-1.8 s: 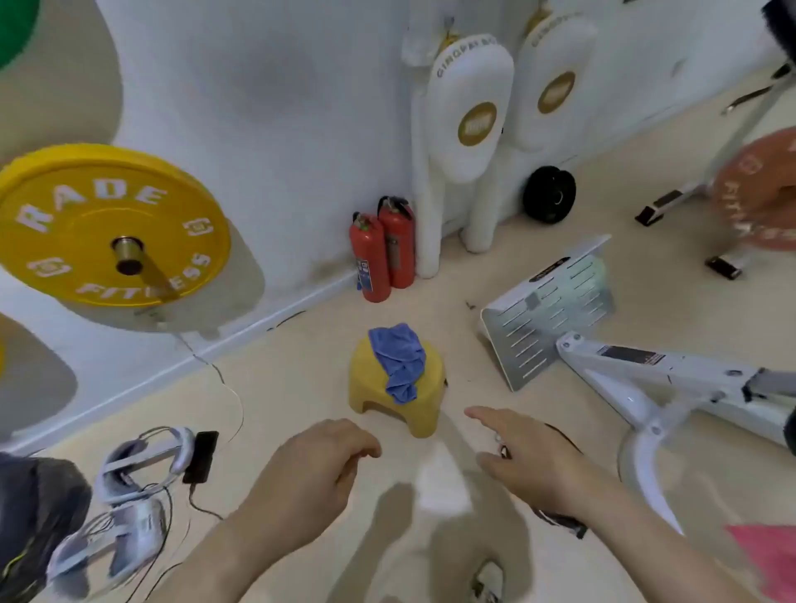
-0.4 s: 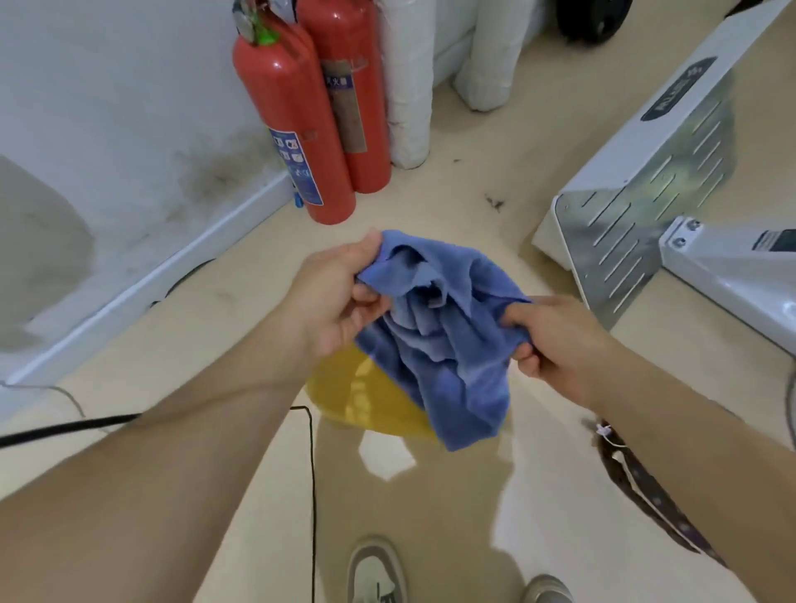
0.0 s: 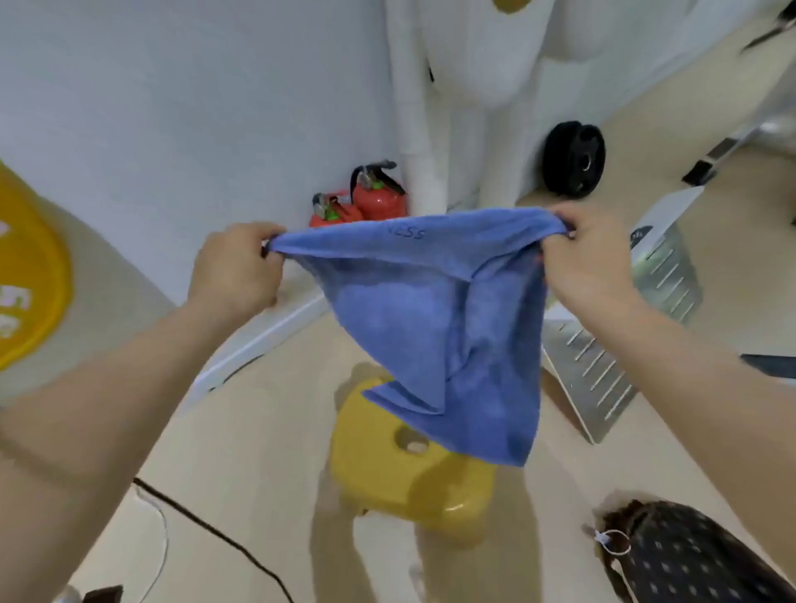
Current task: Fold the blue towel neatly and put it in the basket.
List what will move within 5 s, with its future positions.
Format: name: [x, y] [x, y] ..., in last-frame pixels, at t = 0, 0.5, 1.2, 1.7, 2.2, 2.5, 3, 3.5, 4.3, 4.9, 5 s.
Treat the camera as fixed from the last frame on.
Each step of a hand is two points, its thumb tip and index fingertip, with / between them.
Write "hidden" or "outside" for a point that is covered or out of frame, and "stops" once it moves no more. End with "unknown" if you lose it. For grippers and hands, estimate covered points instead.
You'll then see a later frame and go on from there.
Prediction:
blue towel: [442, 317] [374, 468] [407, 449] [413, 446] [413, 447] [419, 465] [416, 444] [421, 453] [413, 486] [421, 484] [421, 484]
left hand: [273, 245]/[296, 251] [277, 410]/[297, 394] [341, 422]/[332, 428] [343, 407]/[343, 413] [433, 539]/[432, 506] [427, 516]/[418, 511] [331, 464]/[337, 480] [316, 471]/[319, 467] [391, 448]/[390, 431] [382, 439]/[389, 427] [382, 440]/[390, 428]
right hand: [558, 237]/[536, 245] [380, 488]/[400, 502] [458, 398]/[478, 389] [505, 429]/[513, 440] [491, 430]/[494, 437] [510, 483]/[502, 502] [521, 517]/[512, 501] [545, 501]/[539, 485] [386, 440]/[385, 437] stops

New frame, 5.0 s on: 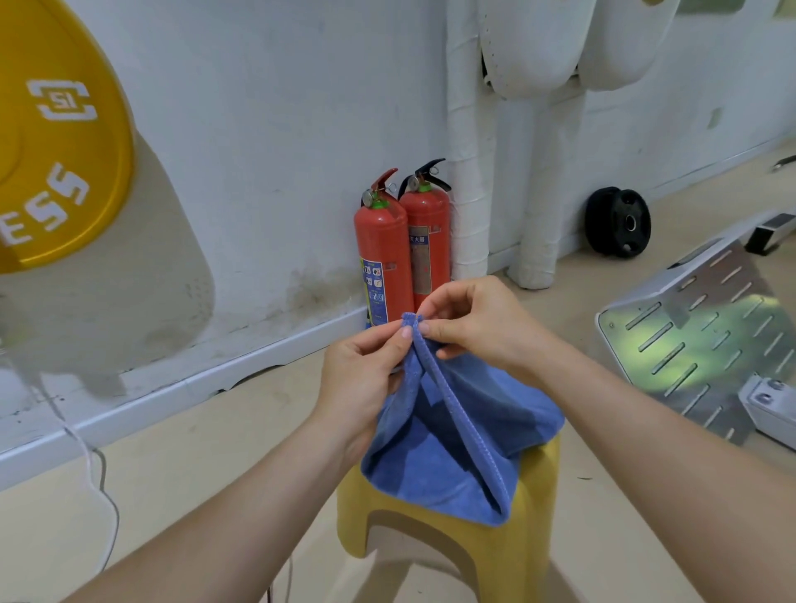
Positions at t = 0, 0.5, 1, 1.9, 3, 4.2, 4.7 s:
blue towel: [456, 435] [458, 434] [465, 417] [486, 376] [442, 452] [448, 444] [449, 460]
left hand: [411, 331]/[422, 323] [418, 331]/[435, 318] [427, 373]/[425, 340] [277, 349]/[296, 362] [357, 332]/[356, 338] [359, 455]/[336, 422] [347, 470]/[341, 469]
right hand: [416, 328]/[416, 325] [417, 329]/[420, 319] [434, 289]/[432, 294] [587, 174]/[581, 182] [557, 362]/[542, 362] [549, 491]/[565, 499] [574, 541]/[577, 534]

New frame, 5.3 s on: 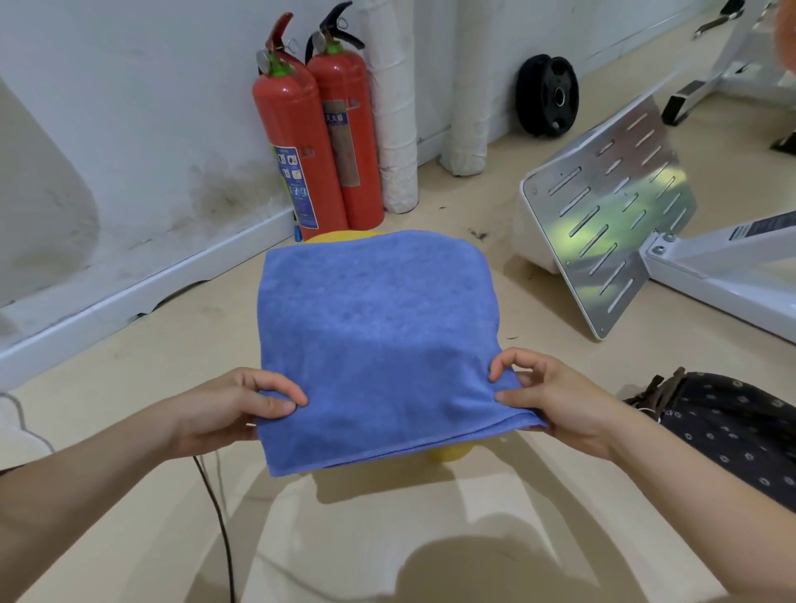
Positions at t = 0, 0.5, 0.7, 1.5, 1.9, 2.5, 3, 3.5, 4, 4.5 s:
blue towel: [383, 348] [392, 330] [403, 304] [347, 248] [346, 243] [312, 176] [324, 199] [338, 264] [359, 260] [378, 289]
left hand: [297, 424]/[307, 410] [312, 371]/[324, 337] [362, 313]/[369, 283] [327, 176]/[322, 156] [327, 172]/[323, 136] [224, 43]/[229, 39] [214, 7]/outside [350, 78]/[337, 120] [226, 99]/[248, 124] [305, 257]/[291, 273]
right hand: [494, 401]/[490, 386] [512, 363]/[504, 344] [446, 298]/[437, 256] [340, 194]/[316, 172] [349, 186]/[343, 123] [417, 83]/[377, 60] outside [351, 182]/[305, 126] [452, 284]/[425, 292] [457, 241]/[464, 251]

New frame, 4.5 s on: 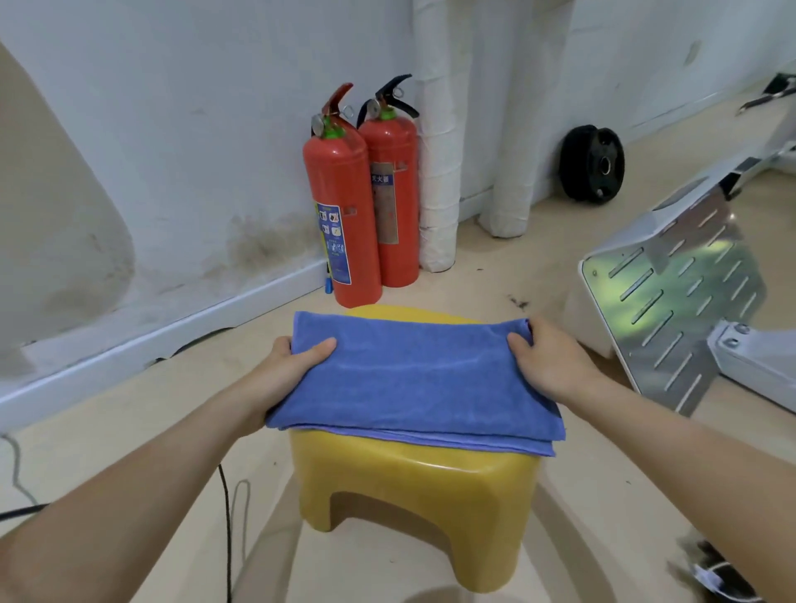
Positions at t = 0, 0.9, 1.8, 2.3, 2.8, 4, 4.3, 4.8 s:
blue towel: [418, 379] [446, 397] [452, 440] [415, 419] [414, 416] [404, 428] [391, 427] [402, 423]
left hand: [341, 338]/[321, 349] [329, 384]/[315, 322] [391, 344]/[420, 324] [425, 515]/[422, 503] [389, 506]/[398, 512] [370, 374]/[355, 374] [362, 353]/[350, 353] [371, 352]/[361, 354]
right hand: [513, 332]/[520, 344] [542, 381]/[541, 370] [563, 493]/[530, 466] [525, 521]/[496, 490] [490, 494]/[494, 494] [415, 347]/[429, 354] [417, 342]/[430, 350] [420, 354]/[428, 358]

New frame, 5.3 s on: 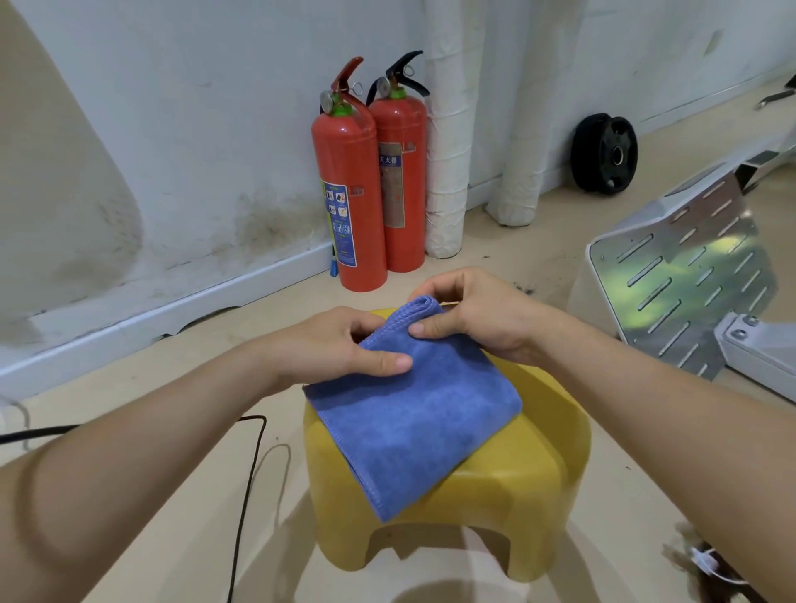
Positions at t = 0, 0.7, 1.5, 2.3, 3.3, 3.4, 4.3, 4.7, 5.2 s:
blue towel: [417, 410] [421, 355] [427, 347] [431, 368] [435, 387] [440, 371] outside outside [773, 599]
left hand: [416, 362]/[410, 360] [415, 298]/[423, 274] [405, 393]/[426, 362] [403, 342]/[396, 319] [406, 382]/[396, 353] [419, 362]/[408, 323] outside outside/[768, 566] outside/[757, 595]
right hand: [411, 334]/[405, 320] [449, 353]/[475, 361] [461, 407]/[439, 347] [468, 338]/[470, 321] [431, 410]/[418, 364] [427, 401]/[416, 348] outside outside [794, 580]/outside

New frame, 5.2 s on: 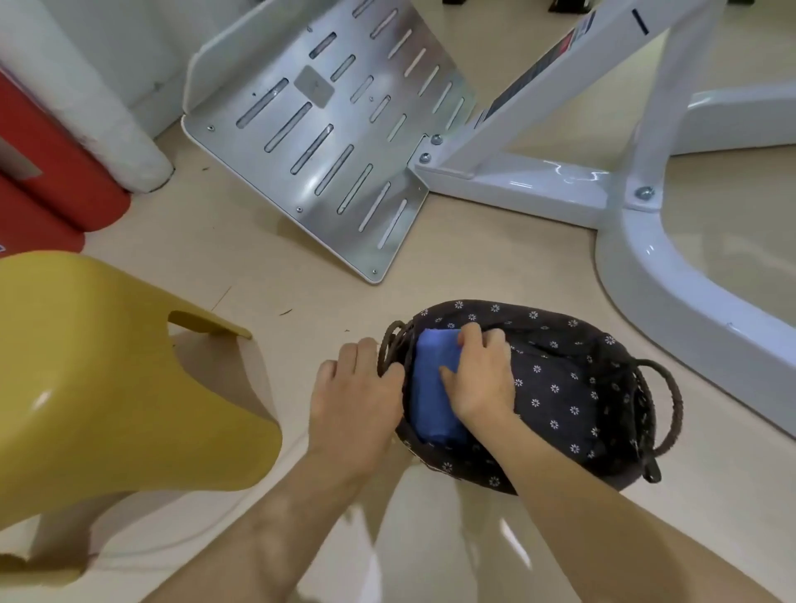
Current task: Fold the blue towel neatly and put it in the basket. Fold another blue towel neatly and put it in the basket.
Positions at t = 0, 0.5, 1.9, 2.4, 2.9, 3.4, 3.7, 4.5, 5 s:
blue towel: [435, 384] [430, 365] [439, 386] stops
left hand: [381, 420]/[382, 401] [436, 409]/[441, 406] [372, 437]/[354, 498] unknown
right hand: [446, 361]/[462, 338] [435, 366]/[434, 343] [445, 465]/[454, 390] unknown

